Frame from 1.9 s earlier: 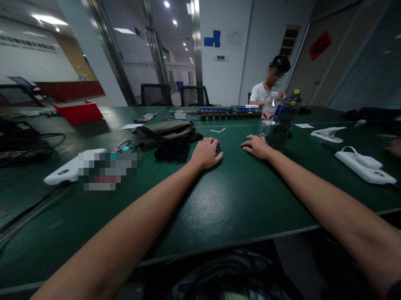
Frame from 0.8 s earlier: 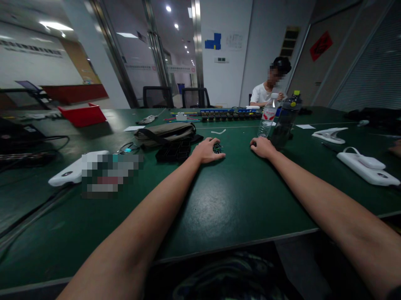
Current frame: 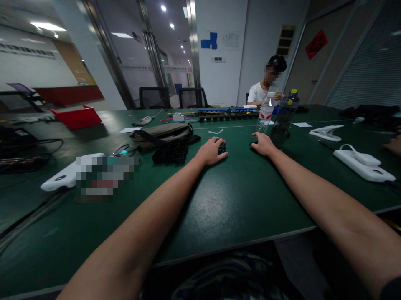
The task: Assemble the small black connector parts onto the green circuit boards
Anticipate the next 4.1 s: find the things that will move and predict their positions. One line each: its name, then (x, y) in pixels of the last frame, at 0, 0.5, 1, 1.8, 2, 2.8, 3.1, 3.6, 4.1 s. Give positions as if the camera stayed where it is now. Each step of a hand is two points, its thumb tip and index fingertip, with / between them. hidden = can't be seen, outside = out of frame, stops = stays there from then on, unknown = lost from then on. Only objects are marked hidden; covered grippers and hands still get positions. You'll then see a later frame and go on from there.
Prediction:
black plastic housing: hidden hidden hidden hidden hidden (182, 152) (183, 145) (208, 166) (206, 166)
pile of green circuit boards: (222, 148) (220, 147) (220, 147) (214, 148) (213, 149) (212, 148) (212, 148) stops
left hand: (227, 154)/(226, 144) (223, 155)/(216, 143) (222, 154)/(220, 144) (198, 155)/(199, 148) (186, 152)/(183, 147) (174, 158)/(185, 148) (180, 146)/(188, 139) (210, 170)/(214, 161) (208, 173)/(206, 164)
right hand: (252, 144)/(251, 135) (251, 144)/(251, 139) (244, 148)/(243, 145) (216, 159)/(212, 152) (216, 159)/(212, 154) (218, 159)/(213, 153) (219, 158)/(213, 152) (228, 147)/(225, 145) (224, 153)/(223, 152)

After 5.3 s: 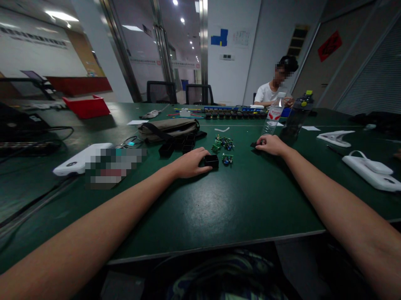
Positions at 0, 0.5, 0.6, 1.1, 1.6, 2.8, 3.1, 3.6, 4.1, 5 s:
black plastic housing: (211, 163) (210, 163) (210, 163) (211, 162) (211, 163) (211, 161) (211, 159) (212, 149) stops
small flat black cover: (256, 151) (256, 151) (256, 151) (256, 151) (255, 151) (240, 159) (240, 163) hidden hidden hidden
left hand: (212, 169)/(211, 161) (212, 169)/(211, 161) (212, 169)/(211, 161) (212, 169)/(210, 161) (212, 169)/(211, 161) (212, 169)/(211, 160) (210, 165)/(212, 155) (211, 154)/(212, 145) (214, 157)/(213, 146) (212, 158)/(211, 148)
right hand: (256, 147)/(256, 146) (262, 140)/(260, 137) (264, 141)/(261, 139) (257, 141)/(255, 142) (253, 152)/(255, 152) (239, 158)/(239, 156) (234, 145)/(235, 147) (214, 155)/(211, 143) (218, 157)/(216, 149) (220, 158)/(215, 149)

